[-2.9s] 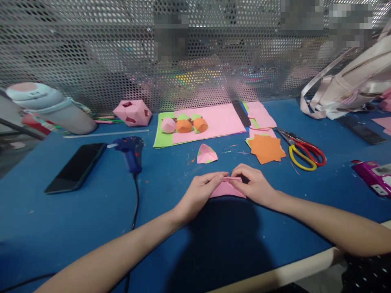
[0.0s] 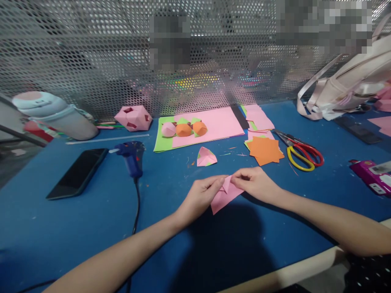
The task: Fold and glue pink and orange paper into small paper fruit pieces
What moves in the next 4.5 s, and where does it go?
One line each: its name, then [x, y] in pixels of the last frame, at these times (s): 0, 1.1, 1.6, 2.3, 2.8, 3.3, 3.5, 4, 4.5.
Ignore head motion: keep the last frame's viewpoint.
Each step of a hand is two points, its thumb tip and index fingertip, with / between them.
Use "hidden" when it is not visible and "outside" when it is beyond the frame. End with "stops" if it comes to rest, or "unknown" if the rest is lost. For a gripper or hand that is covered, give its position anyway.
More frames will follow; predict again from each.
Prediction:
left hand: [225, 181]/[232, 178] [225, 183]/[228, 190] [225, 185]/[230, 190] [217, 189]/[231, 180] [219, 181]/[226, 174] [226, 187]/[227, 192] [224, 188]/[226, 192] [224, 187]/[227, 191] [225, 184]/[231, 184]
right hand: [235, 179]/[231, 184] [235, 180]/[231, 186] [235, 183]/[233, 189] [236, 180]/[234, 185] [236, 179]/[233, 183] [233, 186]/[229, 190] [230, 186]/[229, 189] [227, 187]/[235, 192] [230, 184]/[237, 191]

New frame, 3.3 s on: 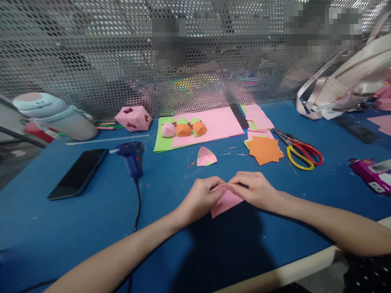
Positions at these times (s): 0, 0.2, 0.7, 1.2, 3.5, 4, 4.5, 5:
pink paper sheet with folded flaps: [226, 199] [226, 198] [227, 199] [228, 196] [223, 187] [224, 187] [222, 186] [216, 182]
left hand: [225, 187]/[227, 192] [224, 188]/[226, 192] [224, 187]/[227, 190] [224, 184]/[231, 183] [217, 181]/[220, 182] [217, 181]/[219, 181] [219, 181]/[220, 182] [214, 171]/[212, 177]

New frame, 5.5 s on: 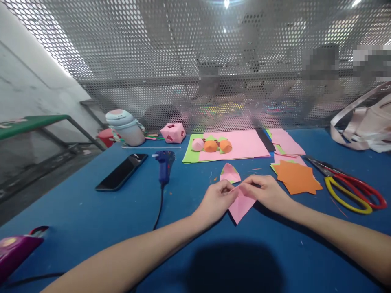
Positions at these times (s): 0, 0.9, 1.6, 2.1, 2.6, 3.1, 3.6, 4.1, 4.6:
pink paper sheet with folded flaps: [240, 203] [244, 206] [244, 211] [239, 194] [242, 200] [242, 200] [241, 197] [242, 201] [243, 202]
left hand: [240, 191]/[235, 196] [239, 194]/[242, 198] [240, 196]/[236, 200] [236, 189]/[236, 187] [239, 194]/[235, 195] [240, 192]/[234, 194] [239, 190]/[233, 194] [238, 190]/[241, 194] [238, 191]/[245, 190]
right hand: [243, 186]/[242, 192] [249, 194]/[245, 194] [243, 188]/[239, 192] [243, 187]/[242, 189] [249, 177]/[247, 182] [243, 188]/[242, 184] [244, 188]/[243, 191] [245, 190]/[241, 190] [247, 195]/[241, 196]

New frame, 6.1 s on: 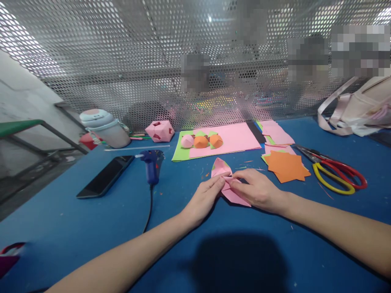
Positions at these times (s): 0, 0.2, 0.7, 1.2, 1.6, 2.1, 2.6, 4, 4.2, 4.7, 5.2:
pink paper sheet with folded flaps: [234, 193] [233, 193] [235, 195] [236, 196] [235, 196] [235, 196] [235, 196] [237, 204] [238, 201] [238, 202] [236, 205]
left hand: [225, 179]/[233, 173] [227, 179]/[235, 175] [228, 180]/[237, 180] [228, 181]/[235, 178] [228, 182]/[234, 178] [228, 181]/[237, 179] [226, 180]/[236, 181] [230, 185]/[233, 190] [231, 185]/[237, 184] [232, 185]/[236, 188] [232, 189]/[236, 193]
right hand: [235, 187]/[227, 182] [236, 189]/[229, 185] [239, 179]/[233, 182] [237, 182]/[233, 185] [237, 183]/[235, 187] [237, 183]/[235, 186] [238, 183]/[235, 186] [235, 184]/[235, 190] [236, 182]/[236, 187] [236, 182]/[237, 188] [236, 185]/[231, 187]

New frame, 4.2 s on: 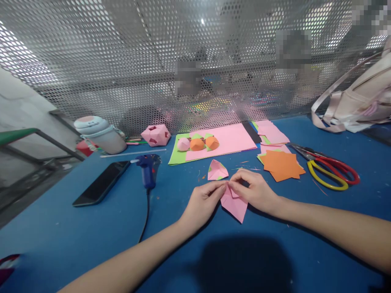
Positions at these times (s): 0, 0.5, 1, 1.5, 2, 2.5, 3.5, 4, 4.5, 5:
pink paper sheet with folded flaps: [234, 202] [234, 202] [232, 206] [231, 199] [229, 203] [224, 195] [230, 200] stops
left hand: [227, 186]/[232, 184] [227, 186]/[231, 189] [228, 190]/[232, 193] [225, 188]/[232, 182] [232, 189]/[231, 191] [225, 185]/[226, 185] [228, 187]/[234, 185] [224, 182]/[229, 192] stops
right hand: [232, 183]/[232, 188] [232, 183]/[232, 189] [232, 186]/[227, 188] [234, 179]/[231, 183] [232, 183]/[230, 188] [232, 182]/[230, 186] [232, 182]/[228, 183] [229, 194]/[226, 182] [233, 185]/[227, 186] [233, 189]/[223, 186]

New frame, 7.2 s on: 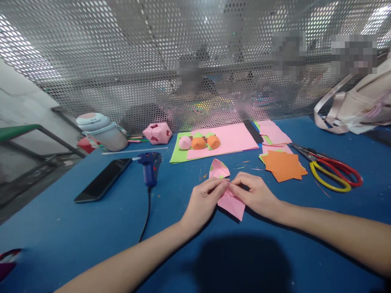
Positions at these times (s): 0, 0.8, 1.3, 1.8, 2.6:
left hand: [227, 184]/[231, 186] [226, 183]/[229, 186] [226, 183]/[231, 182] [226, 184]/[229, 190] [228, 187]/[226, 192]

